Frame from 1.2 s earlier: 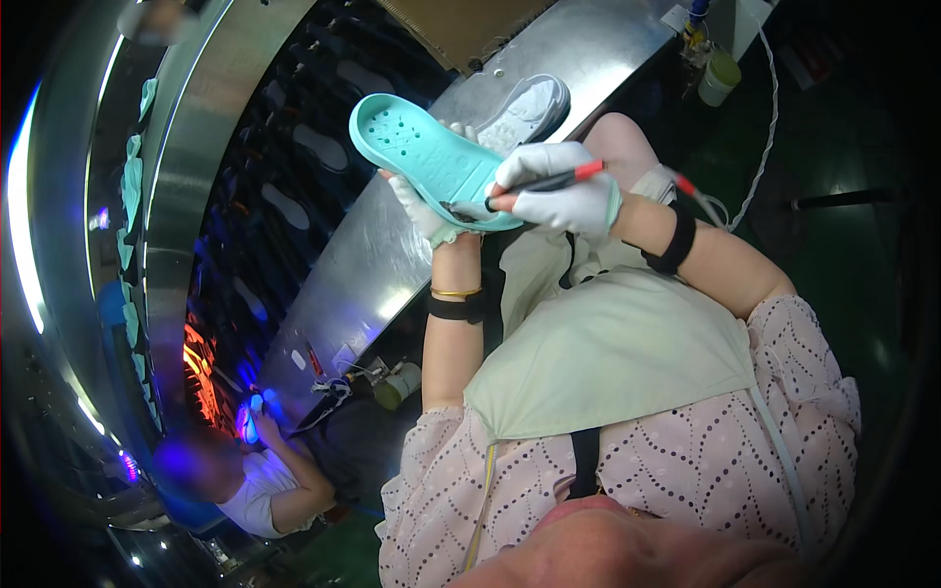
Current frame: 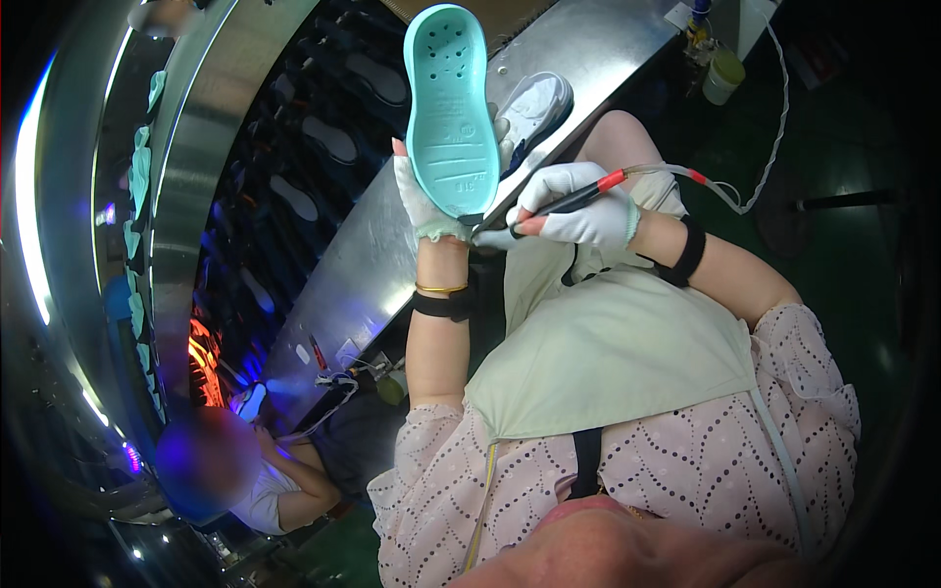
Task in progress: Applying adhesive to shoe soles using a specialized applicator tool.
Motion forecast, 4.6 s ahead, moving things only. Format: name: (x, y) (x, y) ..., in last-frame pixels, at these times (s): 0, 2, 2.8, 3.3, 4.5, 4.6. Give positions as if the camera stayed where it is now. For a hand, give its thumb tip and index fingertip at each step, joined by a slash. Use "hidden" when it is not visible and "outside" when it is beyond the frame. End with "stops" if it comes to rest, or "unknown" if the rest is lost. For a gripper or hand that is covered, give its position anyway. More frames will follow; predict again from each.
black and red glue applicator brush: (562, 203) (512, 183) (565, 149) (606, 115) (541, 132) (552, 129)
turquoise shoe sole: (450, 115) (452, 141) (395, 129) outside hidden hidden
turquoise shoe sole: hidden hidden hidden (153, 150) (227, 271) (335, 278)
left hand: (389, 142)/(461, 103) (407, 180)/(446, 140) (343, 160)/(403, 118) outside (117, 308)/(146, 309) (196, 242)/(235, 253)
right hand: (525, 225)/(525, 217) (473, 194)/(476, 181) (539, 160)/(531, 147) (582, 125)/(583, 105) (526, 145)/(520, 128) (534, 144)/(529, 126)

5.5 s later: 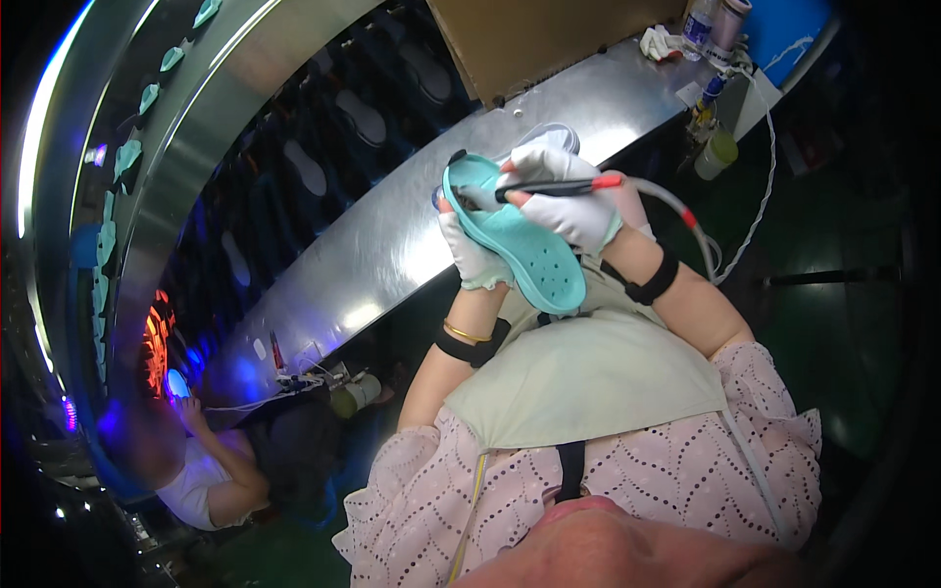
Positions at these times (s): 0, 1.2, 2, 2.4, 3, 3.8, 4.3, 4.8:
black and red glue applicator brush: (547, 187) (557, 258) (545, 243) (536, 238) (542, 209) (519, 192) (521, 224) (527, 241)
turquoise shoe sole: (512, 235) (444, 208) (455, 193) (472, 202) (458, 203) (489, 231) (454, 213) (439, 209)
left hand: (436, 199)/(485, 173) (401, 235)/(471, 179) (387, 203)/(480, 167) (437, 169)/(487, 174) (424, 173)/(466, 177) (437, 214)/(487, 190) (403, 214)/(448, 174) (379, 214)/(433, 172)
right hand: (512, 202)/(505, 175) (523, 270)/(523, 258) (524, 278)/(516, 264) (517, 268)/(517, 259) (527, 231)/(525, 224) (486, 202)/(484, 188) (493, 240)/(489, 230) (497, 255)/(495, 245)

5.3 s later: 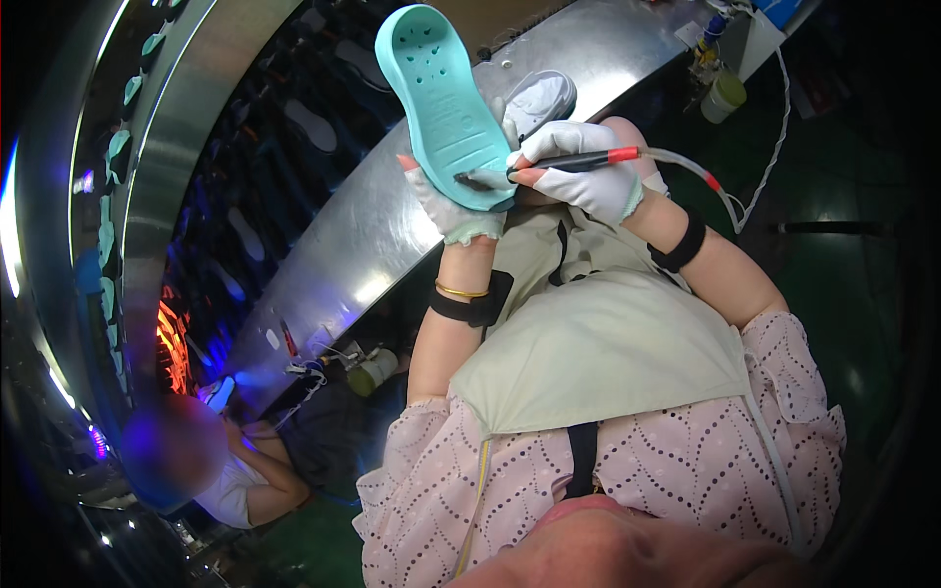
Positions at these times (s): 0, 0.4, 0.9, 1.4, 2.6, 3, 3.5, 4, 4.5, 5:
black and red glue applicator brush: (562, 162) (552, 182) (540, 178) (538, 165) (492, 176) (495, 127) (522, 137) (594, 116) (546, 132) (567, 116)
turquoise shoe sole: (444, 110) (448, 107) (468, 110) (496, 139) (429, 138) (423, 147) (333, 105) hidden hidden hidden
turquoise shoe sole: hidden hidden hidden hidden hidden hidden hidden (117, 147) (120, 148) (325, 320)
left hand: (396, 157)/(440, 103) (392, 142)/(456, 96) (390, 129)/(457, 102) (437, 120)/(480, 130) (389, 175)/(433, 137) (374, 179)/(437, 138) (281, 131)/(347, 87) outside (119, 173)/(120, 172) (195, 224)/(232, 255)
right hand: (520, 187)/(523, 176) (516, 201)/(516, 188) (512, 205)/(504, 180) (536, 197)/(520, 183) (455, 183)/(458, 174) (473, 140)/(468, 126) (495, 144)/(486, 128) (574, 127)/(572, 104) (519, 143)/(513, 121) (533, 120)/(529, 99)

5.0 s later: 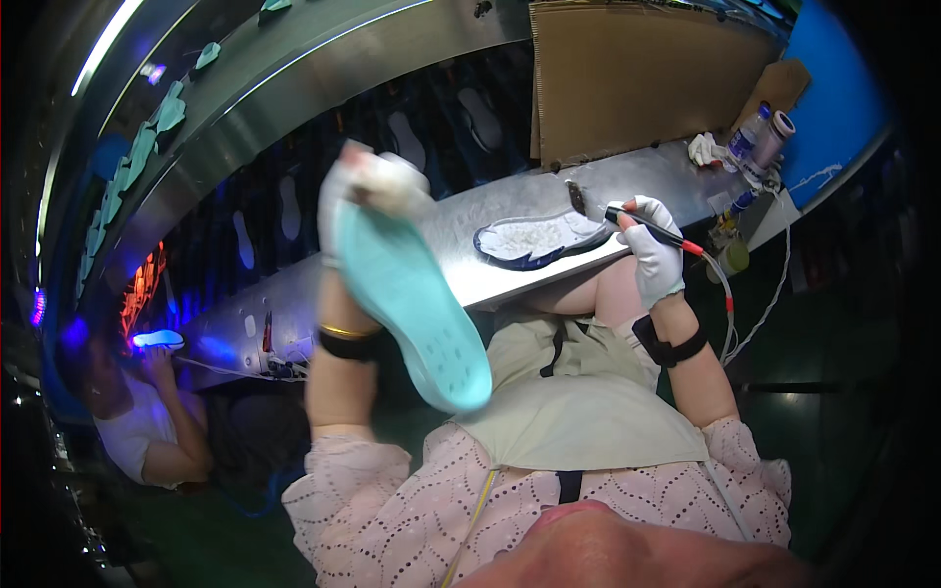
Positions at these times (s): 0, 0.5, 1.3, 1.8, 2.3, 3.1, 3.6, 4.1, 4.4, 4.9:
black and red glue applicator brush: (647, 228) (591, 234) (580, 286) (584, 320) (591, 293) (571, 310) (576, 285) (605, 248) (593, 231) (564, 289)
turquoise shoe sole: (412, 306) (496, 309) (515, 294) (516, 293) (471, 241) (521, 249) (514, 254) (469, 234) (534, 282) (508, 257)
left hand: (341, 153)/(359, 202) (452, 247)/(519, 234) (458, 248)/(517, 230) (483, 288)/(533, 273) (417, 262)/(496, 218) (484, 228)/(540, 234) (508, 212)/(531, 233) (421, 205)/(478, 207) (504, 256)/(544, 250) (471, 244)/(509, 229)
right hand: (624, 223)/(626, 207) (560, 241)/(562, 227) (547, 300)/(549, 283) (560, 320)/(559, 313) (551, 304)/(554, 291) (549, 341)/(549, 324) (552, 304)/(557, 298) (575, 253)/(573, 237) (560, 230)/(563, 223) (542, 290)/(542, 280)

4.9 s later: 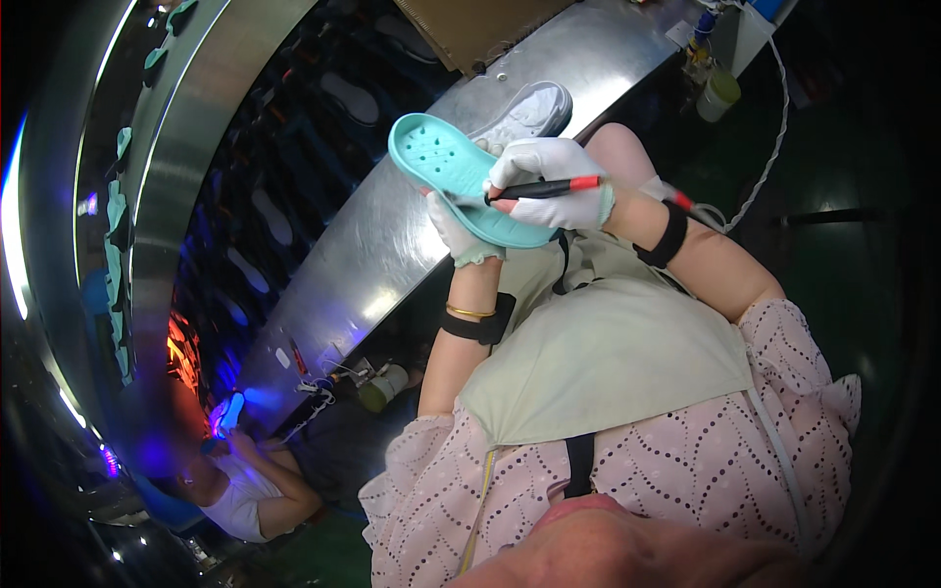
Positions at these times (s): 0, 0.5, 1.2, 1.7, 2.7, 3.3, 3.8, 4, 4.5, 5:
black and red glue applicator brush: (532, 190) (541, 196) (549, 183) (549, 222) (537, 195) (518, 168) (492, 197) (520, 133) (513, 122) (501, 108)
turquoise shoe sole: (468, 179) (443, 173) (441, 134) (425, 132) (490, 162) (436, 141) (434, 158) (434, 166) (439, 173) (432, 185)
left hand: (421, 184)/(456, 150) (387, 183)/(428, 137) (391, 183)/(434, 132) (371, 170)/(433, 122) (420, 147)/(459, 146) (377, 163)/(435, 133) (394, 192)/(431, 156) (394, 198)/(440, 156) (388, 205)/(452, 166) (378, 217)/(448, 177)
right hand: (508, 202)/(503, 191) (510, 215)/(508, 205) (508, 205)/(511, 192) (510, 238)/(511, 228) (523, 231)/(508, 218) (494, 197)/(487, 182) (453, 208)/(456, 198) (477, 136)/(478, 128) (481, 136)/(475, 119) (455, 128)/(454, 105)

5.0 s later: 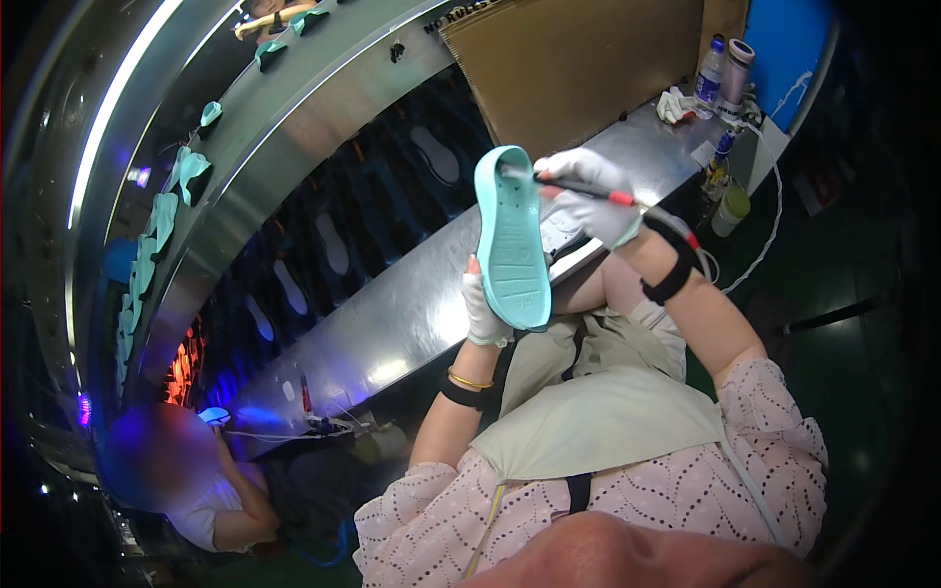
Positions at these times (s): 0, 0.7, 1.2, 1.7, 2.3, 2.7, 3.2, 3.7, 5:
black and red glue applicator brush: (579, 187) (654, 195) (637, 201) (581, 244) (597, 260) (570, 251) (543, 296) (573, 322) (568, 323)
turquoise shoe sole: (513, 238) (411, 61) hidden hidden hidden hidden hidden hidden hidden
turquoise shoe sole: (191, 171) (191, 171) (191, 171) (187, 191) (508, 363) (536, 324) (523, 317) (517, 341) (480, 274)
left hand: (467, 254)/(524, 236) (352, 49)/(428, 31) (267, 85)/(251, 67) (183, 200)/(187, 197) (435, 282)/(476, 277) (458, 279)/(518, 254) (444, 278)/(495, 250) (454, 289)/(517, 272) (432, 285)/(506, 248)
right hand: (546, 195)/(550, 179) (620, 193)/(625, 180) (611, 203)/(618, 187) (558, 251)/(558, 233) (571, 273)/(569, 254) (540, 262)/(541, 243) (524, 300)/(513, 276) (545, 338)/(537, 327) (545, 352)/(542, 337)

